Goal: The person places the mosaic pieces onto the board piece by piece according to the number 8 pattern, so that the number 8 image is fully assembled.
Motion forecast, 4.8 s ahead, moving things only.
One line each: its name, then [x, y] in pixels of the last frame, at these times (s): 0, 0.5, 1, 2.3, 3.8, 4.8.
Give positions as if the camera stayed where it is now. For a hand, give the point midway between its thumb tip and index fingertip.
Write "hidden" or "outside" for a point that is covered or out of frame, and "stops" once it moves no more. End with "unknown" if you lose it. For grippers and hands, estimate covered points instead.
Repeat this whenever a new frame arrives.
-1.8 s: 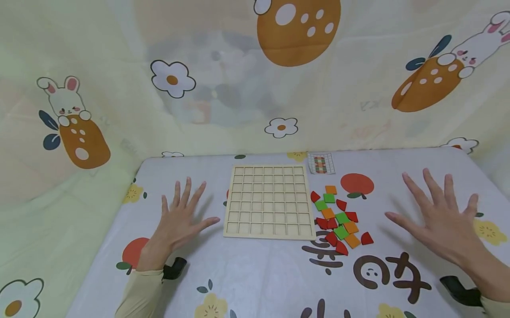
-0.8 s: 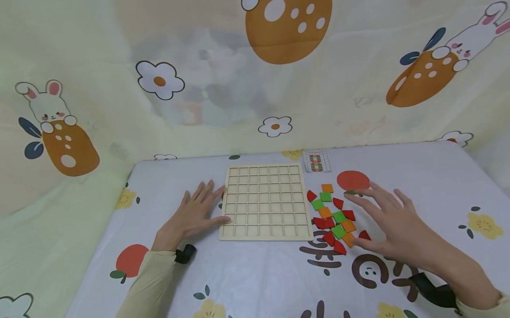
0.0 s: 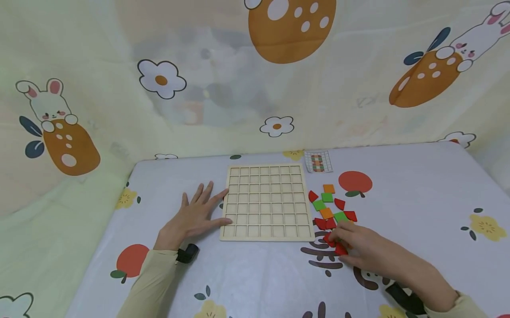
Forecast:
red quarter-circle mosaic piece: [340, 250] [340, 250] [337, 252] [287, 204] [255, 180] [254, 179]
right hand: [339, 253] [340, 255] [336, 259] [288, 210] [261, 175] [260, 178]

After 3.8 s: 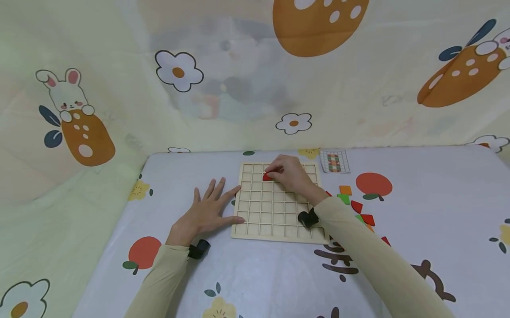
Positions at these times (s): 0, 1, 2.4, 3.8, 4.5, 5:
right hand: [274, 174] [273, 176] [290, 173] [367, 246] stops

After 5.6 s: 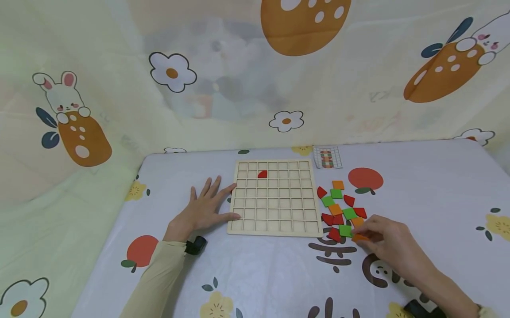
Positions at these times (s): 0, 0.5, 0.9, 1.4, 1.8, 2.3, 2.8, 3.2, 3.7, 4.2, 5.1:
orange square mosaic piece: [359, 237] [336, 209] [296, 174] [276, 171] [272, 173] stops
right hand: [359, 237] [336, 206] [302, 172] [282, 168] [277, 170] [278, 170] [277, 170] [277, 170] [277, 171] [277, 172] [282, 172]

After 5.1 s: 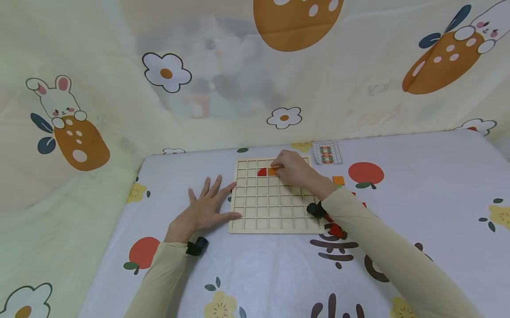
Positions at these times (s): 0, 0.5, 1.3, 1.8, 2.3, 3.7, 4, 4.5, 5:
red quarter-circle mosaic piece: [335, 231] [335, 231] [336, 232] [335, 231] [334, 231] [331, 231] [322, 220] [301, 191] [286, 168]
right hand: [282, 169] [303, 199] [336, 234] [334, 233] [334, 233] [332, 229] [324, 218] [305, 189] [292, 167]

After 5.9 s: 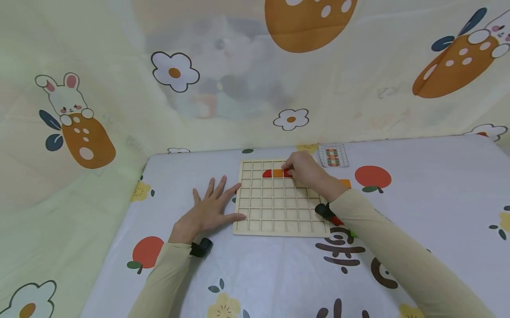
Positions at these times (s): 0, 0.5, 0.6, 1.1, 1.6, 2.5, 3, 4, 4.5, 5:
right hand: [293, 169] [293, 169] [292, 170] [292, 170] [297, 168] [366, 230] [380, 233] [366, 227] [366, 226] [359, 232]

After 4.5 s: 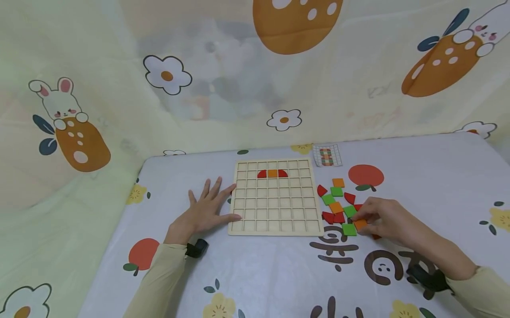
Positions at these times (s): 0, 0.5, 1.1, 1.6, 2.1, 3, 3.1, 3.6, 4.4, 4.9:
green square mosaic piece: [349, 229] [349, 229] [349, 231] [351, 232] [352, 233] [306, 198] [298, 192] [285, 181] stops
right hand: [359, 225] [352, 230] [348, 232] [349, 235] [352, 235] [309, 198] [302, 192] [288, 179] stops

